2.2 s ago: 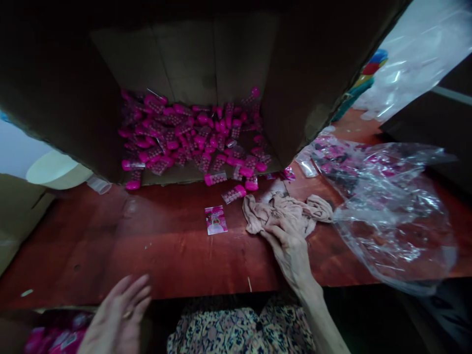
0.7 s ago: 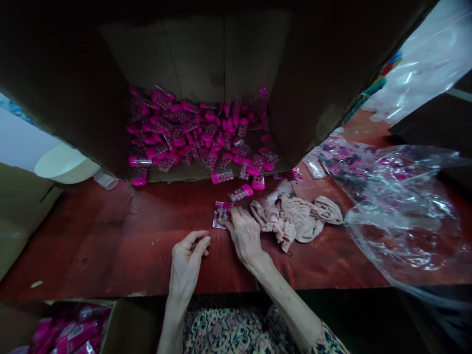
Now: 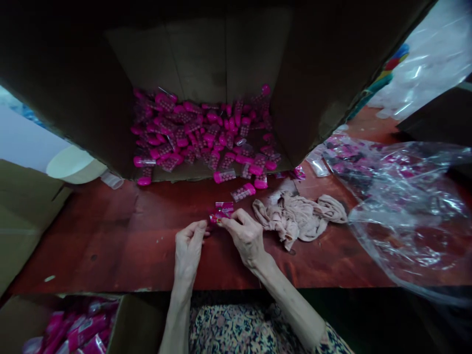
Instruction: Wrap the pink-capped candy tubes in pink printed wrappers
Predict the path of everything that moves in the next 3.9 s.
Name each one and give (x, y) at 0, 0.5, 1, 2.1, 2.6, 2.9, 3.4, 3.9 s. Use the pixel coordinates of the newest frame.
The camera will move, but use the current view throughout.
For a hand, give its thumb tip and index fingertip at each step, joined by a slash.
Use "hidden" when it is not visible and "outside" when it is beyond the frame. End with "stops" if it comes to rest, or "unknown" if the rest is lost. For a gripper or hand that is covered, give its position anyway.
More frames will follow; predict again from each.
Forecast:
pink printed wrapper: (217, 217) (209, 225) (208, 230) (186, 222) (193, 219) (197, 217) (204, 214) (202, 215)
pink-capped candy tube: (243, 192) (243, 192) (243, 192) (232, 218) (214, 236) (220, 232) stops
left hand: (206, 221)/(212, 224) (213, 226)/(210, 220) (208, 227)/(205, 224) (180, 218)/(180, 217) (191, 215)/(194, 215) (193, 216)/(198, 215) (210, 219)/(206, 213) (213, 221)/(213, 219)
right hand: (224, 220)/(220, 224) (216, 232)/(215, 237) (217, 232)/(212, 231) (228, 222)/(233, 203) (211, 243)/(214, 221) (217, 237)/(221, 218) (215, 241)/(220, 223) (215, 242)/(221, 228)

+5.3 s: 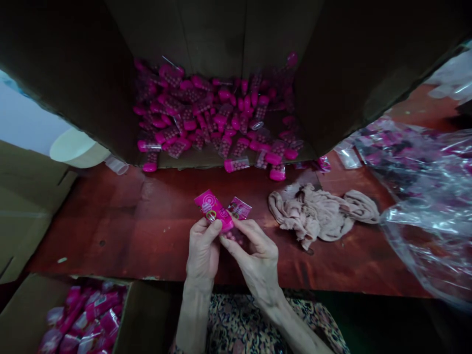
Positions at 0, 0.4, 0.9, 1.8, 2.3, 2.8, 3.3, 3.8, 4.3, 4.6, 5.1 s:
pink printed wrapper: (211, 208) (217, 208) (208, 204) (209, 207) (207, 206) (201, 216) (211, 220) (209, 221) (219, 227) (217, 229) hidden
pink-capped candy tube: (228, 227) (233, 229) (226, 223) (226, 227) (222, 228) (219, 239) (223, 242) (218, 241) (225, 237) (223, 238) hidden
left hand: (222, 220)/(221, 216) (225, 225)/(226, 221) (220, 216)/(222, 216) (218, 220)/(229, 224) (208, 216)/(222, 216) (197, 227)/(219, 221) (223, 231)/(234, 228) (206, 227)/(226, 222) (222, 234)/(235, 236) (223, 235)/(234, 236) (76, 307)/(97, 287)
right hand: (227, 236)/(227, 217) (226, 238)/(232, 220) (227, 235)/(223, 238) (225, 238)/(223, 251) (223, 240)/(222, 254) (220, 250)/(219, 259) (224, 249)/(220, 259) (217, 252)/(218, 264) (219, 248)/(223, 257) (215, 249)/(219, 256) (296, 218)/(298, 208)

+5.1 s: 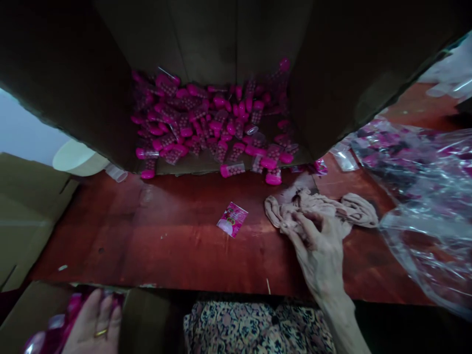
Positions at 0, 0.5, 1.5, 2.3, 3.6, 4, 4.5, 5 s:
pink printed wrapper: (232, 219) (232, 219) (232, 219) (226, 223) (217, 218) (228, 234) (260, 233) (260, 225)
left hand: (73, 316)/(94, 296) (289, 226)/(301, 223) (230, 221)/(224, 217) (218, 222)/(217, 223) (216, 221)/(213, 222) (238, 237)/(228, 235) (230, 225)/(228, 226) (224, 216)/(228, 219)
right hand: (290, 224)/(293, 213) (305, 223)/(297, 223) (300, 229)/(300, 221) (282, 242)/(275, 237) (283, 240)/(274, 237) (268, 249)/(270, 236) (262, 236)/(255, 235) (263, 229)/(259, 234)

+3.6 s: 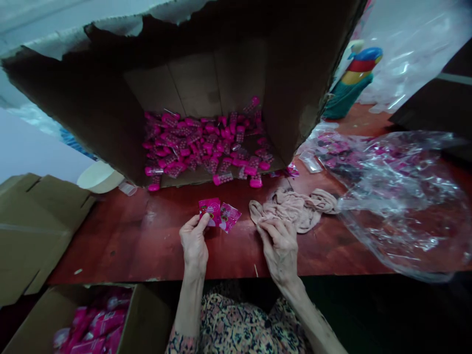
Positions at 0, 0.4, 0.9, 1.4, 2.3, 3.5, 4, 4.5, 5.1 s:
pink printed wrapper: (209, 211) (217, 219) (243, 220) (243, 215) (231, 215) (216, 205) (200, 201) (204, 199) (215, 195)
pink-capped candy tube: (255, 180) (255, 180) (255, 180) (255, 180) (255, 180) (255, 180) (250, 193) (243, 209) (238, 215)
stack of pink wrappers: (229, 217) (229, 217) (227, 219) (227, 217) (223, 203) stops
left hand: (208, 214)/(207, 217) (224, 220)/(218, 222) (220, 217)/(219, 219) (216, 213)/(220, 215) (234, 207)/(232, 206) (216, 199)/(212, 199) (197, 197)/(194, 194) (200, 193)/(198, 193) (215, 190)/(213, 192)
right hand: (262, 226)/(256, 225) (247, 229)/(250, 221) (244, 222)/(241, 225) (246, 218)/(245, 224) (235, 219)/(234, 222) (246, 193)/(239, 187) (255, 166)/(246, 158) (227, 210)/(244, 205) (226, 210)/(242, 212)

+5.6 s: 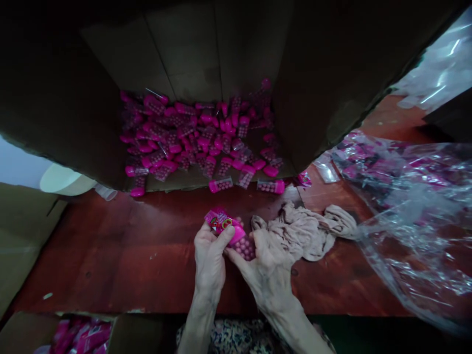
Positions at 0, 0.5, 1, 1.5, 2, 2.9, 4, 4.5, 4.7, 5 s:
pink printed wrapper: (221, 224) (232, 231) (232, 233) (231, 243) (230, 233) (230, 232) (234, 246) (223, 265) (169, 274) hidden
pink-capped candy tube: (242, 242) (250, 249) (247, 247) (248, 256) (246, 249) (245, 246) (238, 252) (227, 271) (174, 278) hidden
left hand: (234, 225)/(227, 216) (244, 241)/(239, 233) (239, 239)/(235, 231) (224, 226)/(220, 225) (238, 240)/(239, 239) (241, 243)/(241, 241) (244, 261)/(245, 261) (228, 279)/(229, 272) (174, 288)/(175, 284) unknown
right hand: (229, 241)/(246, 245) (234, 253)/(246, 250) (248, 248)/(242, 232) (244, 254)/(237, 248) (241, 254)/(241, 240) (246, 256)/(246, 243) (238, 265)/(240, 255) (233, 287)/(231, 270) (257, 274)/(258, 247) (285, 242)/(279, 239)

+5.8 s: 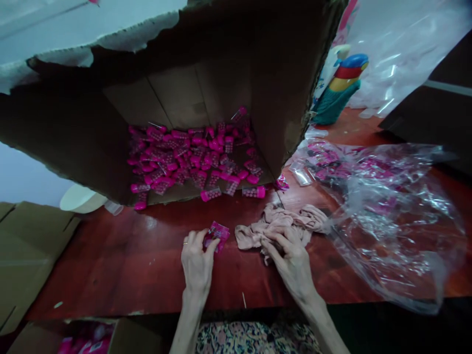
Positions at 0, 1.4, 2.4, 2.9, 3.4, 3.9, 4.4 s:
pink printed wrapper: (216, 236) (204, 238) (196, 243) (193, 248) (192, 245) (186, 248) (175, 241)
crumpled beige cloth: (283, 228) (273, 230) stops
left hand: (219, 238)/(217, 231) (199, 232)/(201, 231) (198, 243)/(193, 246) (198, 245)/(197, 244) (196, 244)/(195, 237) (187, 240)/(184, 240) (176, 234)/(172, 234)
right hand: (267, 239)/(265, 238) (224, 229)/(225, 223) (200, 251)/(196, 250) (201, 254)/(203, 265) (203, 249)/(199, 258) (224, 214)/(226, 215) (244, 207)/(243, 205)

